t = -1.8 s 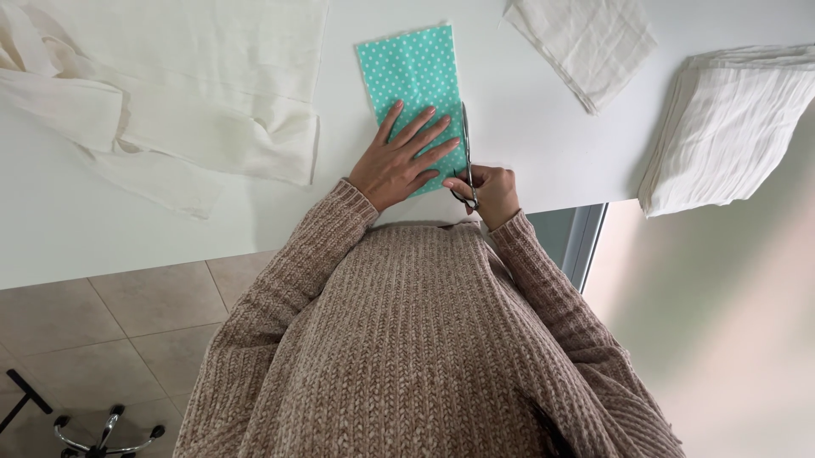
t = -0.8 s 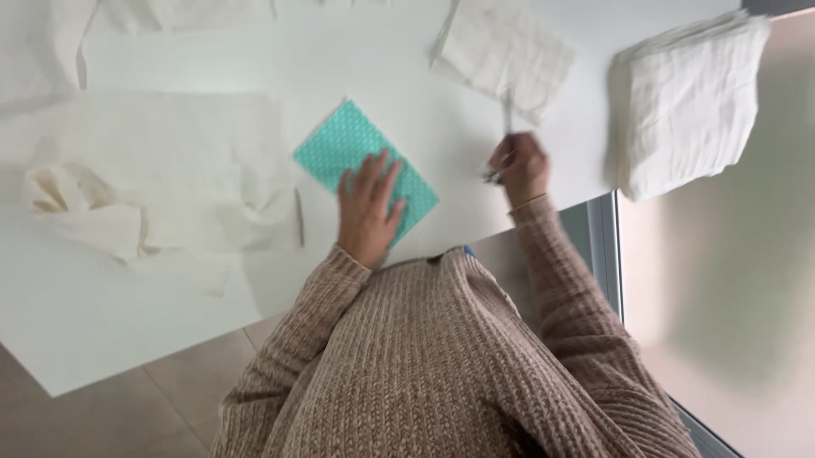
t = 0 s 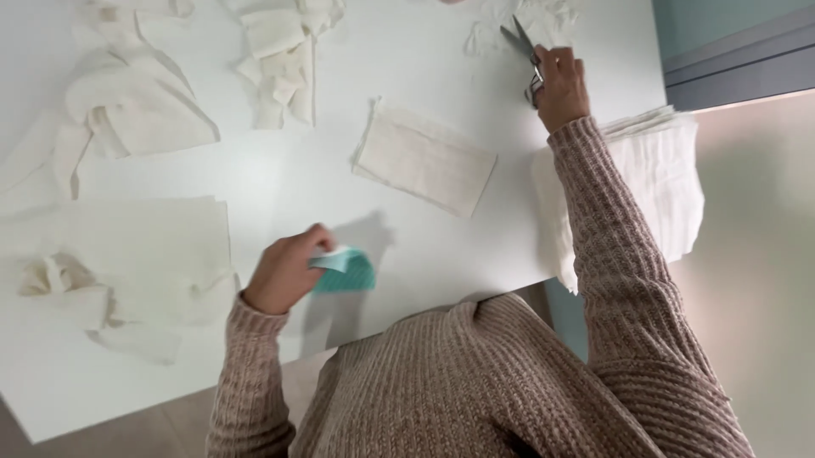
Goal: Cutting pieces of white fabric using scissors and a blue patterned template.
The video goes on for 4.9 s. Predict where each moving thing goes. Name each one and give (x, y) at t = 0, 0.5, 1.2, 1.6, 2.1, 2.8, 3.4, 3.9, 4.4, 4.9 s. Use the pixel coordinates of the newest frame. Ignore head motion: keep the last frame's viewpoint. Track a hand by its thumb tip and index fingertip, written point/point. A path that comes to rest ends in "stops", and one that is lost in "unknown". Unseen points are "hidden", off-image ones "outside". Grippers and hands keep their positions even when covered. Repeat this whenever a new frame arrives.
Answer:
turquoise polka-dot fabric template: (344, 271) (375, 173) (376, 184) (373, 183) (380, 187) (442, 233) (390, 249) (290, 394) (219, 398) (304, 353)
metal scissors: (531, 61) (465, 89) (465, 89) (465, 89) (465, 89) (497, 57) (535, 36) (383, 272) (285, 356) (348, 341)
long sheet of white fabric: (127, 267) (127, 267) (127, 267) (127, 267) (127, 267) (127, 267) (127, 267) (127, 267) (21, 431) (101, 434)
small white fabric rectangle: (331, 261) (359, 217) (394, 163) (393, 163) (395, 164) (408, 178) stops
left hand: (327, 265)/(330, 250) (353, 155)/(349, 142) (344, 176)/(337, 150) (340, 169)/(335, 146) (350, 165)/(347, 153) (409, 286)/(419, 278) (352, 255)/(342, 233) (353, 303)/(354, 294) (210, 361)/(206, 343) (238, 370)/(236, 359)
right hand: (554, 80)/(535, 47) (434, 204)/(434, 172) (430, 195)/(443, 178) (435, 192)/(443, 180) (435, 197)/(444, 183) (503, 71)/(509, 62) (526, 45)/(546, 40) (410, 241)/(394, 225) (323, 332)/(331, 323) (395, 303)/(399, 302)

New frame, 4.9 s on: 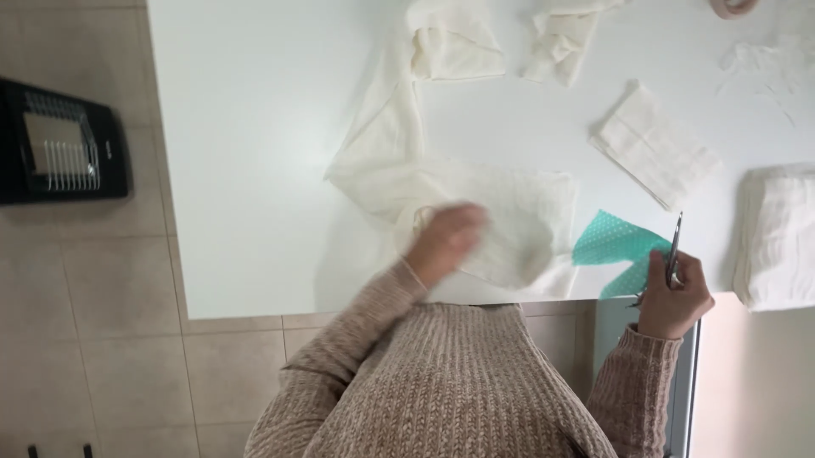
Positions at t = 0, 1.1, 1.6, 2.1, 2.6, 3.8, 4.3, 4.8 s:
turquoise polka-dot fabric template: (621, 247) (605, 91) (605, 91) (605, 91) (605, 91) (107, 98) (495, 176) (504, 226)
metal scissors: (672, 258) (571, 200) (801, 340) (665, 350) (628, 247) (534, 280) (532, 276) (546, 278)
long sheet of white fabric: (465, 216) (505, 228) (584, 191) (438, 231) (422, 174) (405, 174) stops
left hand: (478, 231)/(488, 220) (457, 205)/(478, 186) (239, 44)/(259, 13) outside outside (11, 55)/(14, 64) (482, 242)/(476, 243) (480, 204)/(485, 175)
right hand: (656, 250)/(663, 251) (559, 214)/(564, 202) (789, 313)/(792, 320) (638, 343)/(647, 343) (623, 253)/(625, 241) (531, 284)/(526, 265) (526, 271)/(514, 253) (520, 268)/(527, 267)

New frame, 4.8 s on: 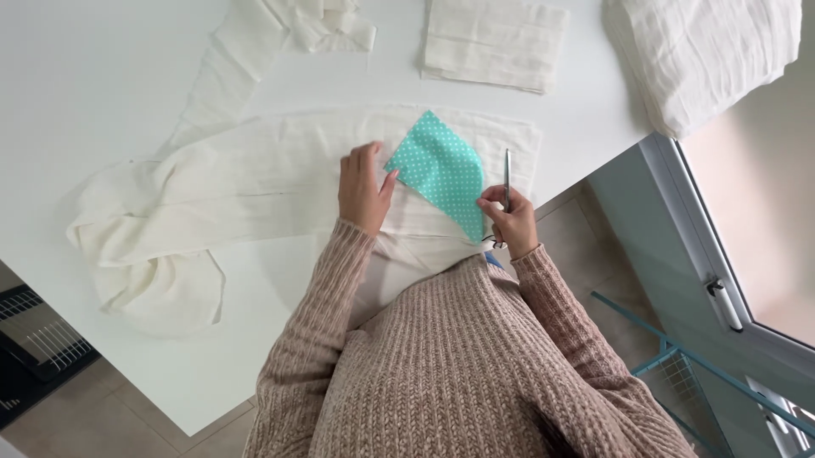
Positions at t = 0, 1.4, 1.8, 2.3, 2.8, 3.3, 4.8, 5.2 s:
turquoise polka-dot fabric template: (441, 172) (522, 133) (529, 121) (522, 116) (522, 116) (507, 106) (480, 131) (481, 131)
metal scissors: (506, 195) (590, 123) (584, 124) (625, 113) (588, 64) (569, 158) stops
long sheet of white fabric: (318, 184) (307, 165) (310, 159) (346, 150) (283, 250) stops
left hand: (401, 170)/(385, 143) (414, 251)/(408, 242) (436, 244)/(439, 230) (436, 246)/(440, 225) (500, 250)/(508, 242) (492, 232)/(484, 208) (440, 226)/(437, 221) (445, 231)/(445, 229)
right hand: (480, 200)/(486, 194) (573, 129)/(588, 129) (575, 127)/(567, 123) (610, 118)/(619, 102) (602, 83)/(609, 46) (513, 136)/(519, 127) (470, 113)/(448, 84) (465, 112)/(443, 87)

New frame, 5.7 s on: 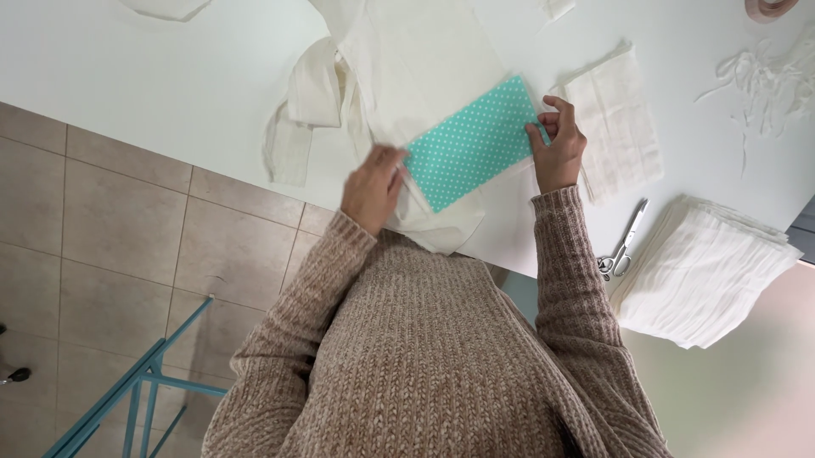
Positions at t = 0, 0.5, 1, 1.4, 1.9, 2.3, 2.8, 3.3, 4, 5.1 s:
turquoise polka-dot fabric template: (470, 142) (465, 144) (466, 143) (437, 105) (439, 101) (437, 102) (444, 101) (435, 138) (446, 142) (454, 135)
left hand: (401, 169)/(406, 156) (410, 164)/(407, 134) (418, 168)/(408, 162) (385, 130)/(377, 141) (383, 123)/(371, 133) (382, 124)/(369, 134) (387, 105)/(374, 112) (435, 71)/(437, 68) (448, 93)/(453, 75) (439, 79)/(449, 44)
right hand: (528, 127)/(545, 98) (520, 126)/(536, 101) (519, 122)/(533, 97) (500, 84)/(512, 54) (494, 78)/(508, 51) (490, 77)/(508, 53) (512, 82)/(530, 52) (459, 196)/(494, 175) (493, 186)/(534, 180) (489, 181)/(539, 175)

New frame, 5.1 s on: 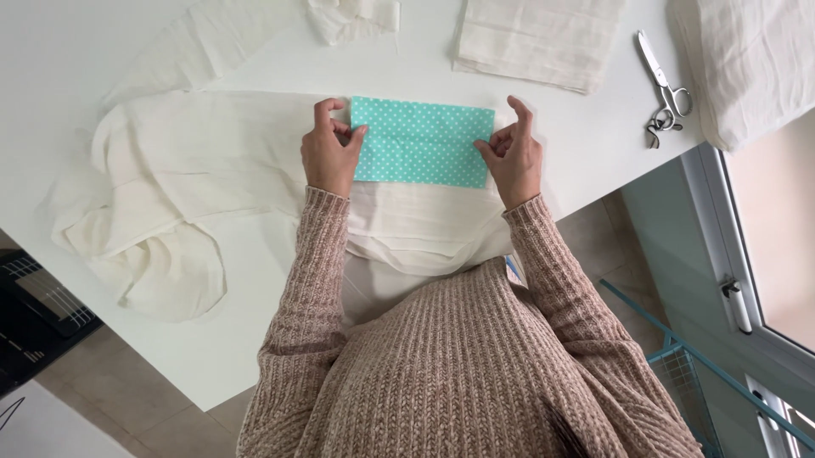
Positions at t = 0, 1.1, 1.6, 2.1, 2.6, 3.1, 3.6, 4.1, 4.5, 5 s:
turquoise polka-dot fabric template: (422, 142) (425, 142) (297, 186) stops
metal scissors: (665, 92) (665, 92) (691, 62) (657, 42) (682, 61) (528, 179) (527, 166) (503, 168) (495, 159) (474, 156)
long sheet of white fabric: (267, 165) (267, 165) (267, 165) (267, 165) (267, 165) (360, 191) (355, 187) (353, 182) (349, 179) (345, 176)
left hand: (362, 131)/(341, 108) (438, 144)/(438, 110) (547, 322)/(573, 286) (535, 412)/(521, 410) (444, 229)/(440, 214) (463, 196)/(458, 180) (461, 198)/(459, 180) (465, 194)/(463, 181) (462, 191)/(461, 181) (459, 189)/(460, 180)
right hand: (479, 146)/(512, 100) (502, 132)/(535, 98) (686, 88)/(704, 73) (674, 35)/(691, 24) (675, 65)/(676, 52) (582, 173)/(542, 157) (565, 172)/(558, 159) (536, 175)/(543, 168) (528, 165)/(538, 158) (512, 162)/(522, 156)

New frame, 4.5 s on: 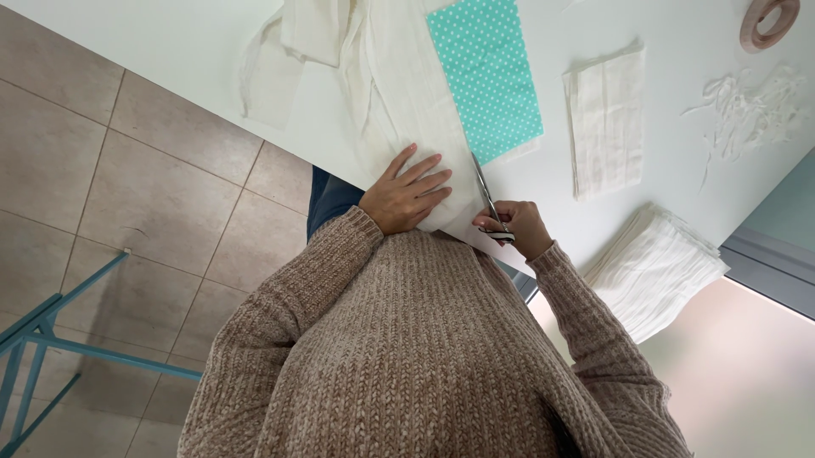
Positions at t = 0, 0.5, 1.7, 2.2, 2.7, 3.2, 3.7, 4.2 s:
metal scissors: (490, 204) (489, 189) (490, 153) (493, 141) (493, 128) (496, 111) (493, 95) (486, 77)
long sheet of white fabric: (392, 83) (392, 76) (405, 54) (405, 48) (407, 43) (411, 41) stops
left hand: (441, 196)/(449, 189) (441, 192)/(449, 188) (445, 197)/(453, 195) (448, 199)/(455, 196) (449, 203)/(456, 200) (450, 202)/(456, 201) (454, 207)/(460, 205) (457, 208)/(466, 198)
right hand: (478, 223)/(484, 225) (478, 213)/(483, 215) (478, 182)/(485, 185) (480, 167)/(487, 172) (482, 155)/(489, 160) (486, 137)/(489, 140) (485, 121)/(487, 124) (469, 102)/(479, 110)

